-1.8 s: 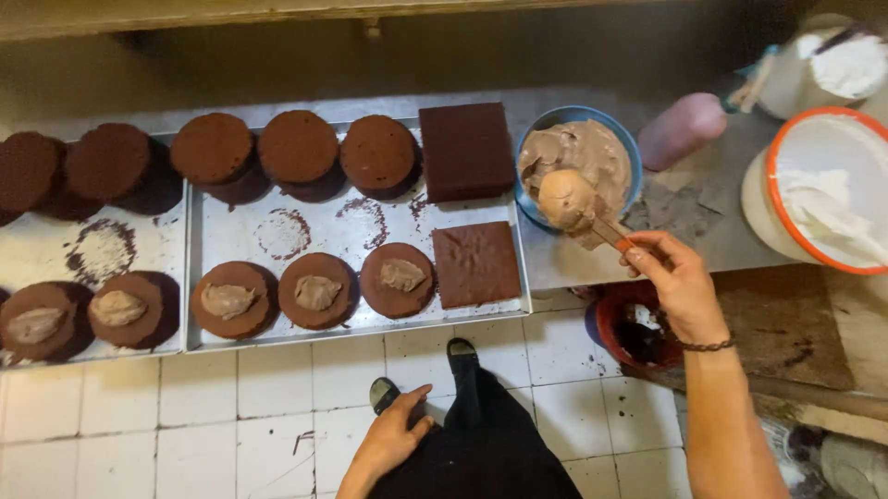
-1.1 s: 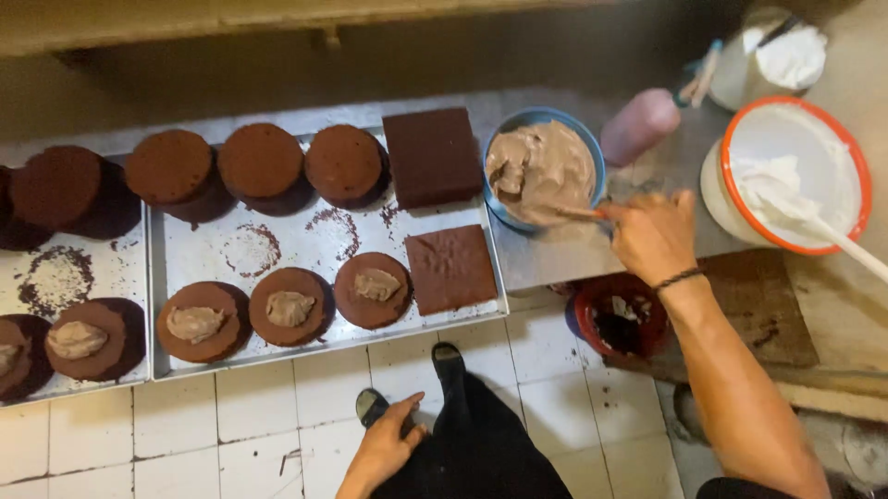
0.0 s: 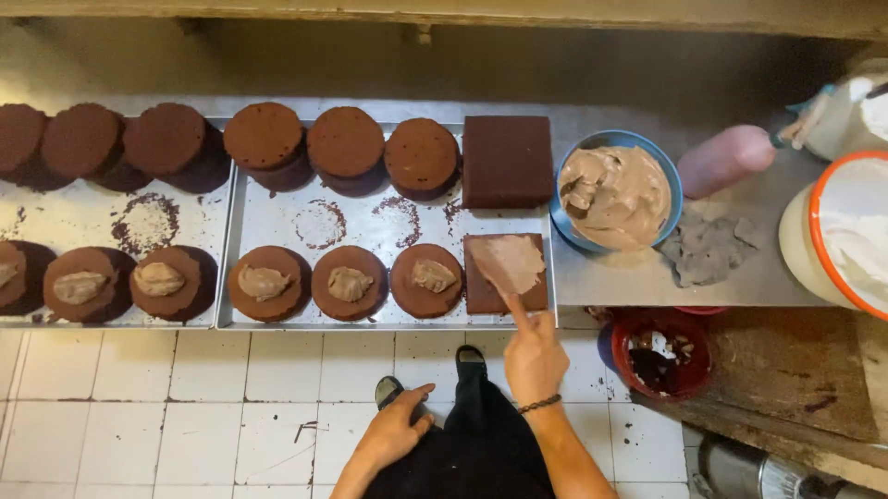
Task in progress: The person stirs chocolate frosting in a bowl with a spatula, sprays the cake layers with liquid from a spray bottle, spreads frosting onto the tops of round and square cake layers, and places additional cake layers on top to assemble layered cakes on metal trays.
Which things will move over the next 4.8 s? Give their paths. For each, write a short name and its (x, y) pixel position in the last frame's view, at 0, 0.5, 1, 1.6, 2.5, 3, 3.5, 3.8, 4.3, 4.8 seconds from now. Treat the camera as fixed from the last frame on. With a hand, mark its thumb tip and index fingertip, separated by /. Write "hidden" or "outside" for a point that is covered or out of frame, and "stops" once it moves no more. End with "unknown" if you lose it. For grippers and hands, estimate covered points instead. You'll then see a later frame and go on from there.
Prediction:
orange-handled spatula: (509, 295) (529, 281) (541, 293) (571, 303) (585, 379) (764, 214) (691, 152) (581, 236) (463, 288) (473, 286)
right hand: (520, 333)/(513, 297) (561, 313)/(536, 280) (566, 327)/(551, 298) (597, 344)/(586, 318) (596, 410)/(615, 407) (759, 280)/(778, 249) (696, 209)/(701, 177) (616, 276)/(614, 256) (503, 308)/(469, 286) (511, 309)/(478, 286)

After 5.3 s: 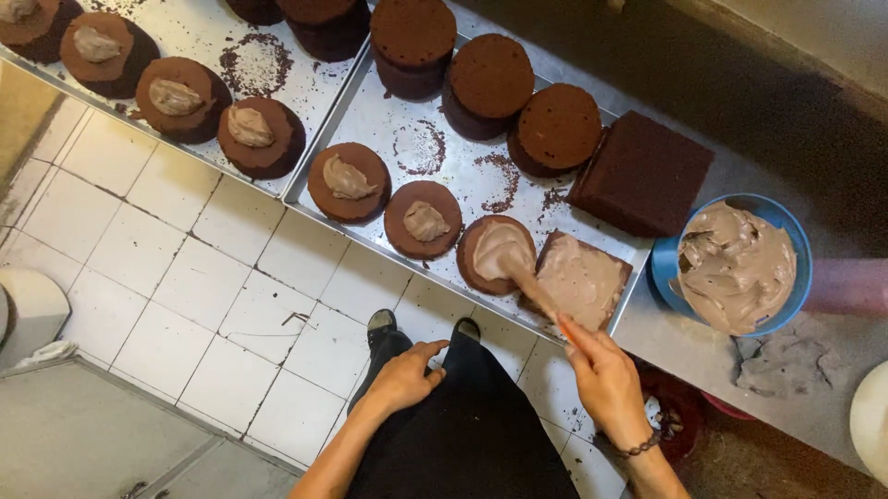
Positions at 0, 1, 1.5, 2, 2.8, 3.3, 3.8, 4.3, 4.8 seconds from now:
orange-handled spatula: (545, 304) (475, 242) (469, 248) (462, 243) (456, 239) (371, 207) (377, 200) (394, 201) (369, 206)
left hand: (442, 374)/(446, 340) (426, 377)/(427, 342) (423, 375)/(424, 342) (417, 379)/(417, 346) (415, 382)/(416, 350) (328, 327)/(335, 298) (307, 320)/(316, 290) (322, 328)/(325, 299) (302, 318)/(308, 295)
right hand: (572, 349)/(563, 313) (506, 282)/(477, 249) (499, 281)/(478, 258) (496, 263)/(476, 245) (481, 288)/(475, 262) (394, 259)/(389, 222) (398, 241)/(390, 208) (423, 237)/(396, 205) (384, 254)/(389, 223)

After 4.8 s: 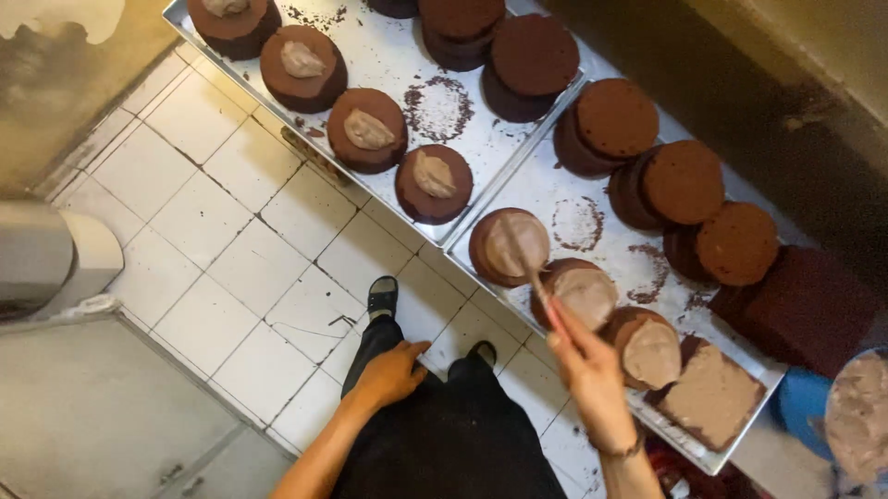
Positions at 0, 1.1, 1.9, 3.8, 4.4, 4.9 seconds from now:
orange-handled spatula: (537, 287) (459, 223) (464, 222) (469, 197) (411, 141) (405, 153)
left hand: (422, 368)/(428, 343) (354, 328)/(360, 298) (356, 339)/(357, 309) (362, 343)/(365, 319) (337, 323)/(334, 299) (332, 314)/(330, 290)
right hand: (549, 341)/(552, 308) (477, 265)/(470, 230) (483, 265)/(474, 234) (482, 219)/(478, 204) (441, 175)/(411, 144) (423, 187)/(410, 164)

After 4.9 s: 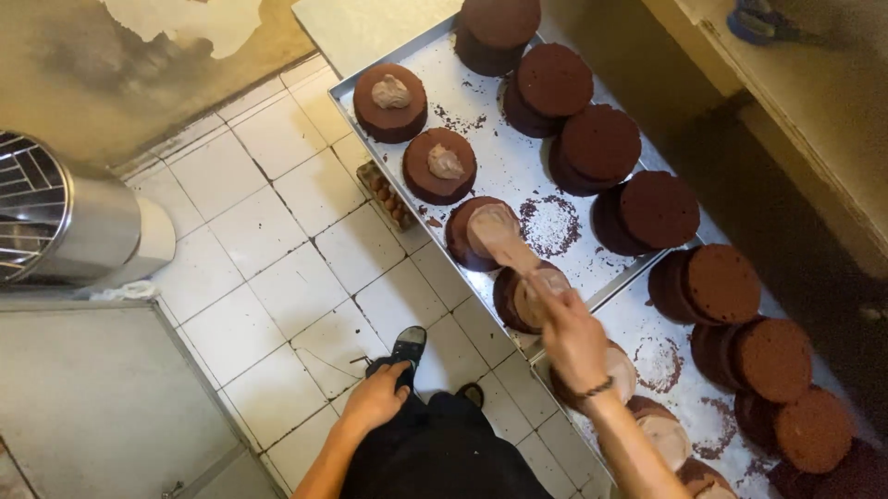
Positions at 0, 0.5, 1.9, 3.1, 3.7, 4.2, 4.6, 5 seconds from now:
orange-handled spatula: (529, 269) (528, 258) (471, 195) (494, 189) (439, 115) (422, 116) (415, 129) (415, 121)
left hand: (406, 389)/(405, 361) (399, 393)/(397, 366) (380, 375)/(379, 348) (366, 365)/(366, 341) (352, 362)/(352, 341) (339, 364)/(336, 343) (344, 352)/(343, 332) (342, 352)/(340, 332)
right hand: (540, 306)/(531, 280) (554, 295)/(537, 268) (482, 227)/(471, 197) (510, 224)/(487, 190) (448, 147)/(440, 115) (424, 140)/(423, 113) (421, 147)/(413, 129) (427, 143)/(419, 115)

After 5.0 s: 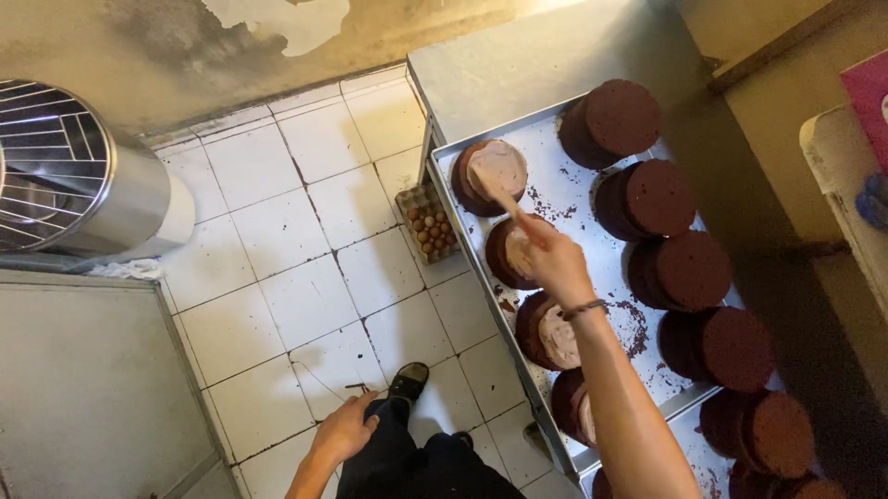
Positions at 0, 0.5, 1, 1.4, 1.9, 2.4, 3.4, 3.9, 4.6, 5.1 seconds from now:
orange-handled spatula: (512, 208) (627, 343) outside outside outside stops
left hand: (376, 417)/(374, 391) (388, 418)/(390, 391) (443, 458)/(453, 453) outside outside outside outside outside outside outside
right hand: (525, 240)/(524, 209) (670, 405)/(649, 366) outside outside outside outside outside outside outside outside

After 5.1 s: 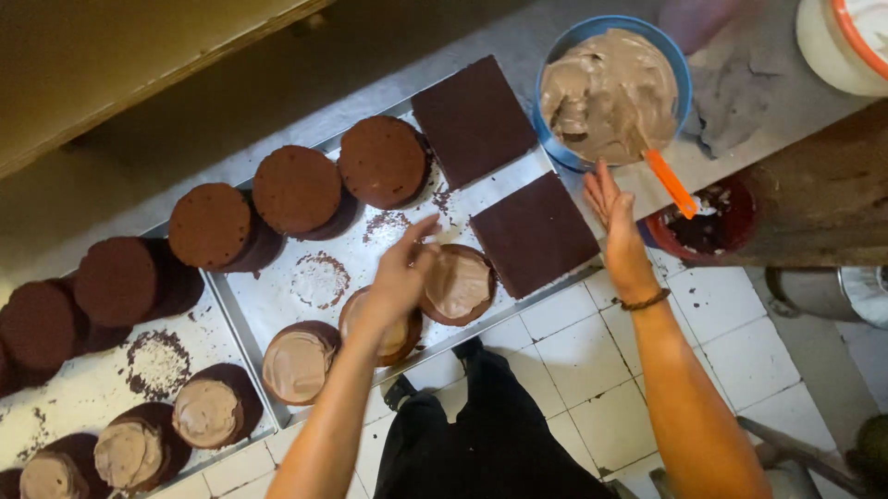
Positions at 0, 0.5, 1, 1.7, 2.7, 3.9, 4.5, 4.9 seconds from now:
round chocolate cake layer: (382, 161) (382, 161) (382, 155) (453, 283) stops
left hand: (436, 248)/(436, 216) (442, 237)/(429, 206) (354, 146)/(339, 116) (430, 272)/(426, 241) (346, 304)/(337, 274) (487, 340)/(468, 279) (363, 343)/(313, 303) (305, 362)/(242, 328)
right hand: (627, 196)/(599, 167) (560, 220)/(566, 174) (435, 198)/(440, 173) (498, 311)/(500, 281) (426, 331)/(428, 273) (508, 335)/(501, 304) (472, 273)/(469, 245) (414, 257)/(431, 204)

